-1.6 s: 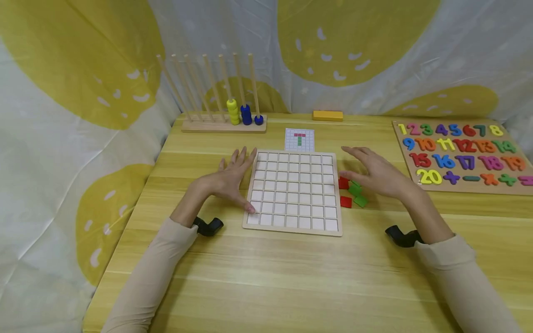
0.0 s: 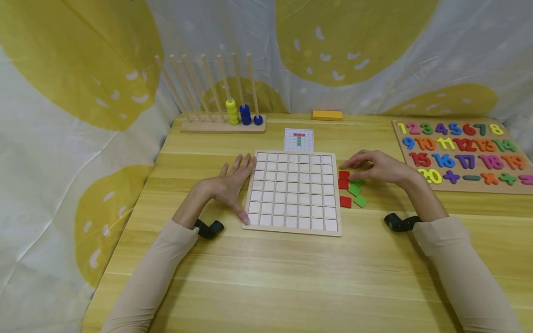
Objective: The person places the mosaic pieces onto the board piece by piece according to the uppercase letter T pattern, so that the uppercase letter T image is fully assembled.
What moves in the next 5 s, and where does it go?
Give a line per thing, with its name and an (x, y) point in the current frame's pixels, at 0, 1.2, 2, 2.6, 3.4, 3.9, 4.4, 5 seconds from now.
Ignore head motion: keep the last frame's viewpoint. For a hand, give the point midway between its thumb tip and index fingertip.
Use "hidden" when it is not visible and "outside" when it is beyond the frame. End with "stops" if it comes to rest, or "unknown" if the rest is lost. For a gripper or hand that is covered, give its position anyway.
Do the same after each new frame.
red square tile: (344, 175) (344, 173) (343, 172) (345, 167) (313, 163) (305, 165) stops
right hand: (341, 172) (341, 174) (340, 174) (340, 168) (309, 165) (301, 167) stops

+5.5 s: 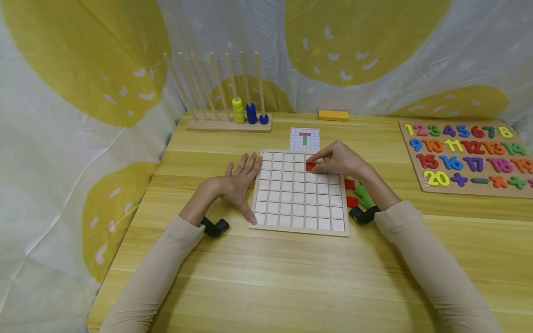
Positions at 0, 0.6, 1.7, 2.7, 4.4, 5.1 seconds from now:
red square tile: (350, 184) (350, 184) (350, 184) (349, 183) (323, 165) (302, 163)
right hand: (305, 167) (322, 161) (348, 183) (345, 186) (320, 167) (299, 165)

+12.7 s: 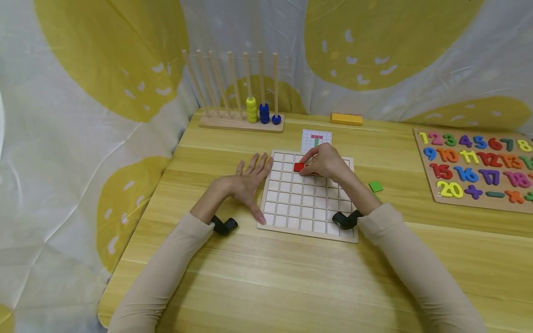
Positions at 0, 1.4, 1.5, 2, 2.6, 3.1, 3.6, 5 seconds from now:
green square tile: (376, 186) (376, 186) (376, 186) (376, 186) (376, 186) (378, 186) (378, 186) (310, 174)
right hand: (295, 170) (326, 161) (336, 163) (372, 177) (373, 187) (374, 188) (375, 185) (307, 177)

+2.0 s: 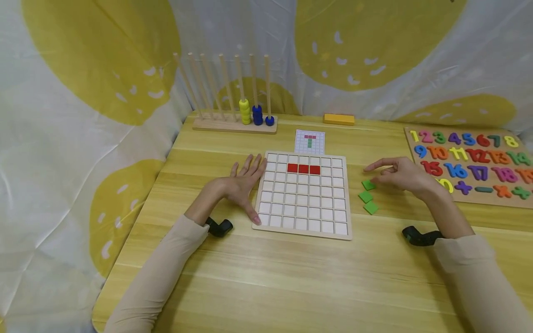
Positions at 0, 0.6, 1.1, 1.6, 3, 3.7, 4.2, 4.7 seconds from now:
green square tile: (368, 185) (368, 185) (370, 184) (370, 184) (304, 174) stops
right hand: (364, 175) (366, 185) (367, 186) (367, 184) (300, 177) stops

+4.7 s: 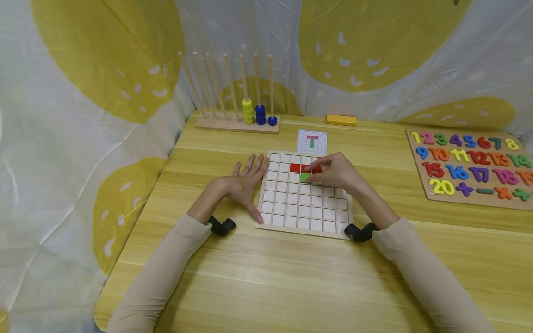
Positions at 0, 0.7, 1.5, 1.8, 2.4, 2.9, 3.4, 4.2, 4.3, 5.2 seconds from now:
green square tile: (367, 197) (367, 197) (367, 196) (367, 195) (367, 194) (365, 191) (344, 181) (306, 186) stops
right hand: (302, 177) (356, 182) (365, 194) (365, 193) (366, 194) (365, 191) (343, 183) (305, 189) stops

